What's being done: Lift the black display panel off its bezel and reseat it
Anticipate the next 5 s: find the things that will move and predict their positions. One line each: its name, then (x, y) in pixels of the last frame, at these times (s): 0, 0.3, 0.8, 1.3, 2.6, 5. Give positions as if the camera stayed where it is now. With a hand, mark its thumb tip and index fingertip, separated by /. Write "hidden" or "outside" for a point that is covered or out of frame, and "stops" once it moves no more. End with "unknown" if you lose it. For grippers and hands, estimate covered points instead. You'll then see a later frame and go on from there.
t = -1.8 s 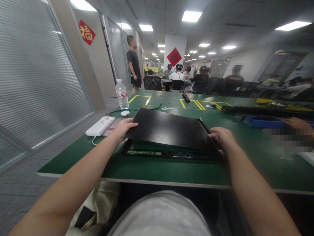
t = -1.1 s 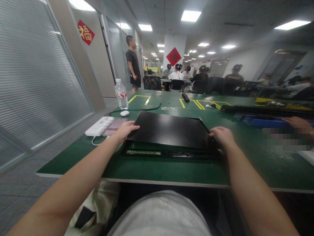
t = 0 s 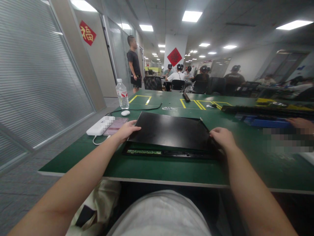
left hand: (143, 129)/(143, 123) (143, 130)/(142, 122) (143, 130)/(142, 121) (141, 123)/(143, 119) (141, 129)/(141, 123) (142, 129)/(142, 124)

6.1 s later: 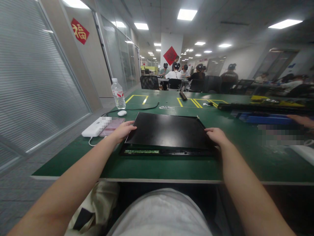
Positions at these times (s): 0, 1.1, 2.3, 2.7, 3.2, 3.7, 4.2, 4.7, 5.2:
left hand: (139, 129)/(140, 123) (139, 126)/(139, 120) (141, 133)/(138, 129) (140, 133)/(137, 130) (140, 133)/(137, 130) (138, 132)/(137, 129) (140, 137)/(141, 127) (136, 149)/(145, 132) (138, 148)/(148, 134)

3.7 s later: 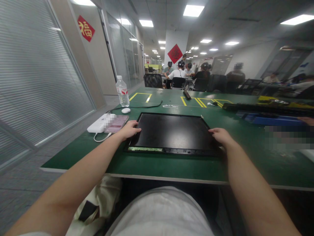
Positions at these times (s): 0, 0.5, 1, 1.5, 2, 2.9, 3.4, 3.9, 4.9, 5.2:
left hand: (141, 130)/(140, 126) (143, 135)/(145, 125) (140, 146)/(149, 130) (141, 145)/(151, 132) (137, 129)/(139, 126) (134, 132)/(141, 127) (134, 130)/(140, 126) stops

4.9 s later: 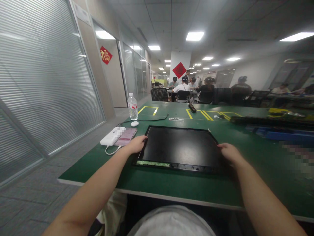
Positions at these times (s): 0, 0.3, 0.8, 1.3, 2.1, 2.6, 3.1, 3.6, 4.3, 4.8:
left hand: (143, 142)/(148, 138) (142, 142)/(148, 138) (142, 142)/(148, 138) (143, 142)/(148, 138) (142, 142)/(148, 139) (143, 142)/(147, 138) (144, 142)/(148, 137) (143, 142)/(144, 143) (145, 137)/(147, 132) (149, 139)/(149, 131)

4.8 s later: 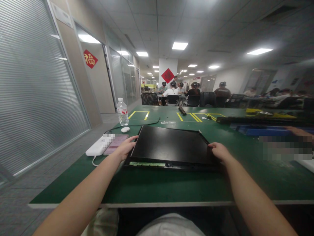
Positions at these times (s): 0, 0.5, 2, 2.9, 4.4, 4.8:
black display panel: (171, 144) (171, 145) (172, 143) (177, 138) (224, 139) (219, 137)
left hand: (142, 144)/(141, 136) (140, 143)/(144, 141) (146, 140)/(141, 139) (141, 137)/(138, 137) (142, 148)/(143, 145) (143, 149)/(143, 146)
right hand: (211, 150)/(207, 146) (213, 150)/(207, 147) (209, 143)/(207, 143) (214, 136)/(212, 134) (238, 142)/(247, 143) (231, 145)/(237, 142)

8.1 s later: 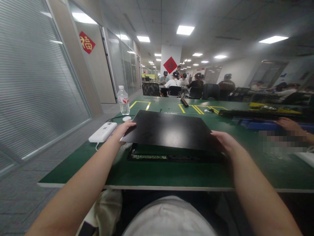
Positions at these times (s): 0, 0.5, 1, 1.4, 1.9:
black display panel: (172, 130) (169, 129) (172, 134) (174, 135) (174, 136)
left hand: (137, 125)/(139, 121) (137, 125)/(136, 120) (142, 130)/(140, 125) (144, 131)/(140, 127) (146, 133)/(141, 129)
right hand: (210, 136)/(206, 133) (214, 133)/(212, 128) (213, 133)/(213, 132) (215, 133)/(214, 134) (214, 135)/(214, 136)

